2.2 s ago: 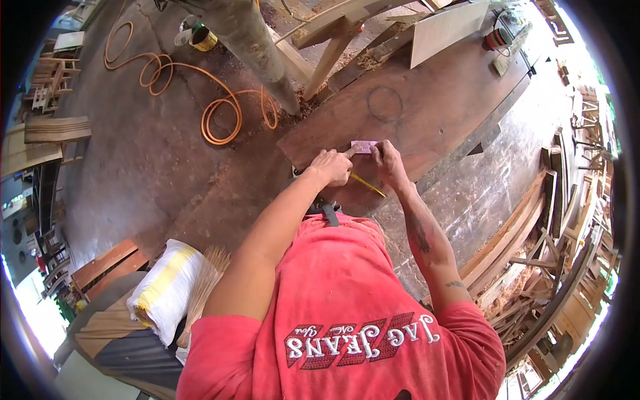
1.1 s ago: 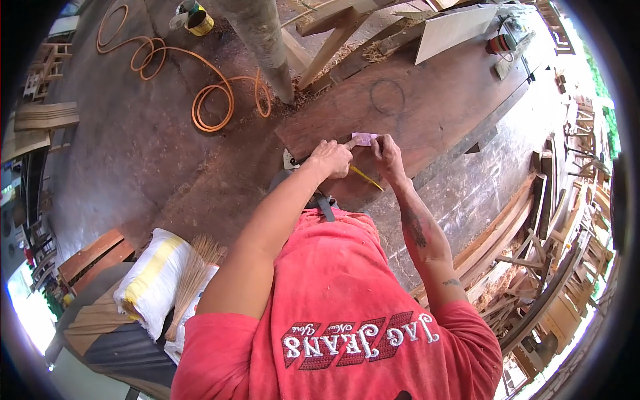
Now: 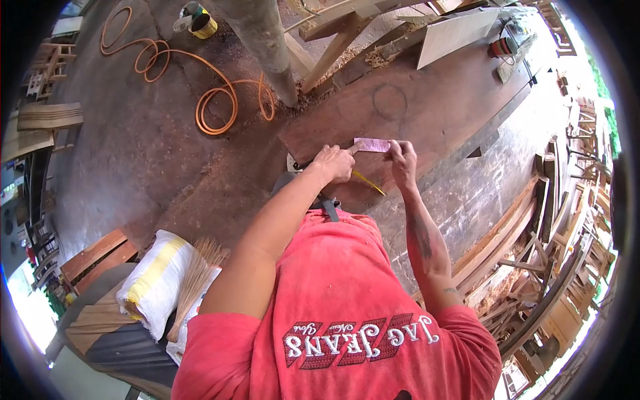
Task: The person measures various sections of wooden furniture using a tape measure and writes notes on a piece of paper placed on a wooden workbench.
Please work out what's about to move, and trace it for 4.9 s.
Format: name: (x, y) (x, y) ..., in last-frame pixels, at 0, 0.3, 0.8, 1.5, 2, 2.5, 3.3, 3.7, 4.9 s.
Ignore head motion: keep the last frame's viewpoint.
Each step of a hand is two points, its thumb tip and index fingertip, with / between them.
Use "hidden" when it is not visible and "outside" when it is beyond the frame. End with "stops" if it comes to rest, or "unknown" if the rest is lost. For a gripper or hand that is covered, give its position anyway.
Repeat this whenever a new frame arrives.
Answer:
yellow tape measure: (365, 181) (370, 179) (282, 209) (197, 232) (145, 180) (79, 201) (47, 196) (40, 198) (35, 210)
left hand: (344, 169)/(343, 172) (344, 172)/(341, 172) (265, 223)/(263, 219) (189, 244)/(193, 238) (132, 234)/(139, 228) (95, 243)/(99, 242) (55, 227)/(57, 226) (50, 222)/(52, 221) (40, 228)/(41, 227)
right hand: (394, 142)/(392, 145) (421, 181)/(417, 183) (371, 219)/(368, 215) (206, 212)/(210, 219) (167, 84)/(169, 90) (65, 152)/(67, 155) (40, 166)/(42, 163) (30, 172)/(31, 169) (30, 189)/(31, 187)

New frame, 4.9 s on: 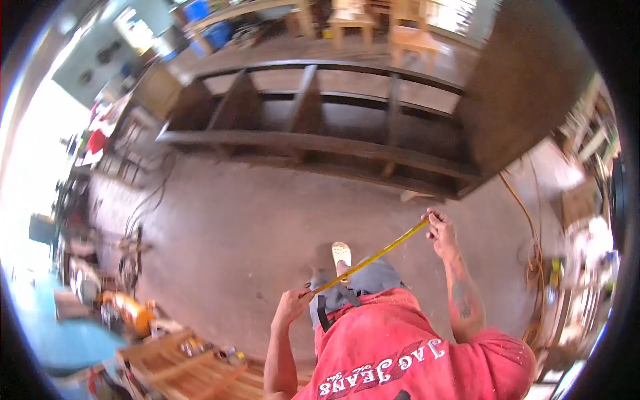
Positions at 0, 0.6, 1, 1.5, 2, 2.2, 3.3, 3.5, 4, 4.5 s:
yellow tape measure: (368, 261) (432, 325) (475, 326) (477, 326) (467, 320) (448, 315) (412, 284) (417, 283) (433, 278) (427, 278)
left hand: (313, 295)/(312, 294) (392, 319)/(388, 317) (449, 323)/(444, 321) (453, 325)/(446, 323) (435, 323)/(429, 322) (409, 318)/(404, 316) (367, 290)/(362, 288) (375, 282)/(371, 280) (386, 276)/(381, 275) (371, 255)/(368, 257)
right hand: (433, 217)/(430, 213) (478, 326)/(476, 323) (504, 324)/(501, 322) (504, 323)/(501, 322) (501, 313)/(498, 311) (488, 307)/(485, 305) (457, 274)/(453, 272) (461, 277)/(458, 276) (484, 272)/(481, 271) (492, 290)/(490, 291)

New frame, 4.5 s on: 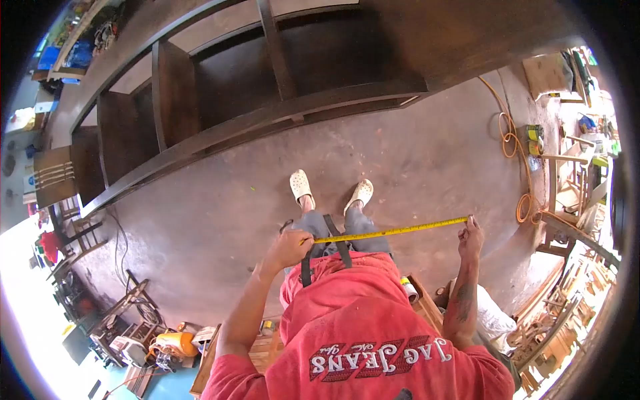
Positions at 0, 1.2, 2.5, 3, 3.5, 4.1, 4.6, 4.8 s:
yellow tape measure: (386, 233) (358, 204) (339, 182) (284, 191) (271, 197) (271, 207) (237, 204) (248, 189)
left hand: (312, 241)/(311, 240) (299, 234)/(296, 231) (269, 207)/(271, 204) (208, 224)/(212, 222) (193, 231)/(195, 227) (181, 240)/(183, 239) (165, 229)/(167, 228) (166, 226)/(166, 225)
right hand: (469, 217)/(466, 215) (420, 173)/(416, 171) (395, 169)/(392, 162) (378, 151)/(377, 155) (379, 152)/(379, 156) (403, 164)/(403, 168) (333, 180)/(337, 168) (290, 175)/(292, 172)

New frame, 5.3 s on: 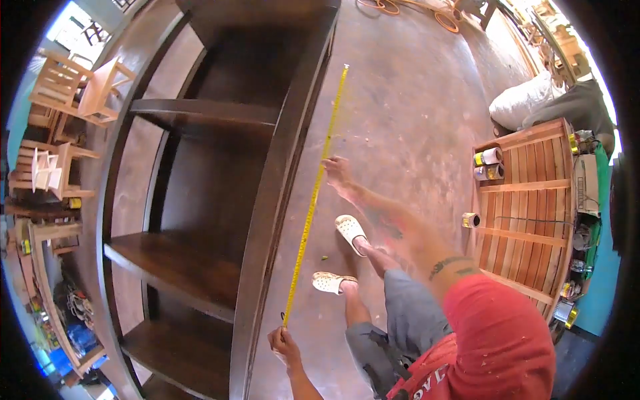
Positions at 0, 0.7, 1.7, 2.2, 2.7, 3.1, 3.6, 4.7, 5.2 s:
yellow tape measure: (312, 205) (303, 156) (298, 151) stops
left hand: (284, 331)/(283, 330) (273, 289)/(272, 291) (268, 277)/(268, 285) (268, 275)/(268, 284) (269, 272)/(270, 284) (268, 275)/(268, 285) (269, 272)/(270, 284) stops
right hand: (321, 167)/(319, 165) (309, 142)/(309, 148) stops

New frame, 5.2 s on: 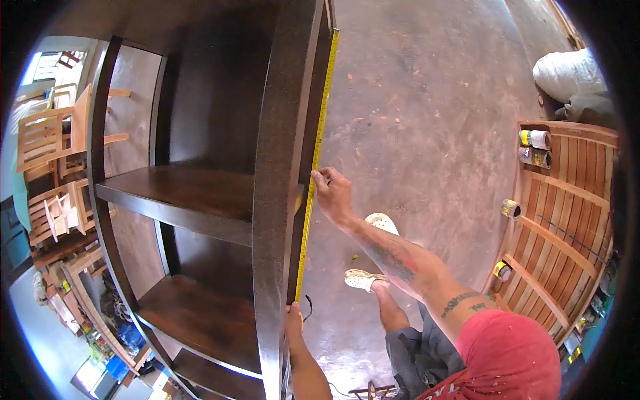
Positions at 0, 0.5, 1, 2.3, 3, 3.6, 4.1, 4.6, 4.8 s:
yellow tape measure: (314, 170) (315, 171) (312, 168) (309, 192) (312, 259) (314, 309) (302, 355) (297, 348) (294, 349)
left hand: (295, 303)/(298, 313) (295, 303)/(299, 313) (294, 303)/(296, 313) (295, 304)/(294, 313) (299, 279)/(290, 277) (315, 345)/(313, 341) outside/(300, 399) (293, 394)/(291, 393) (291, 393)/(290, 392)
right hand: (314, 172)/(317, 174) (314, 172)/(317, 174) (311, 176)/(317, 177) (322, 221)/(326, 219) (304, 277)/(303, 267) (319, 219)/(312, 215) (301, 193)/(303, 186) (296, 191)/(299, 188) (306, 211)/(302, 205)

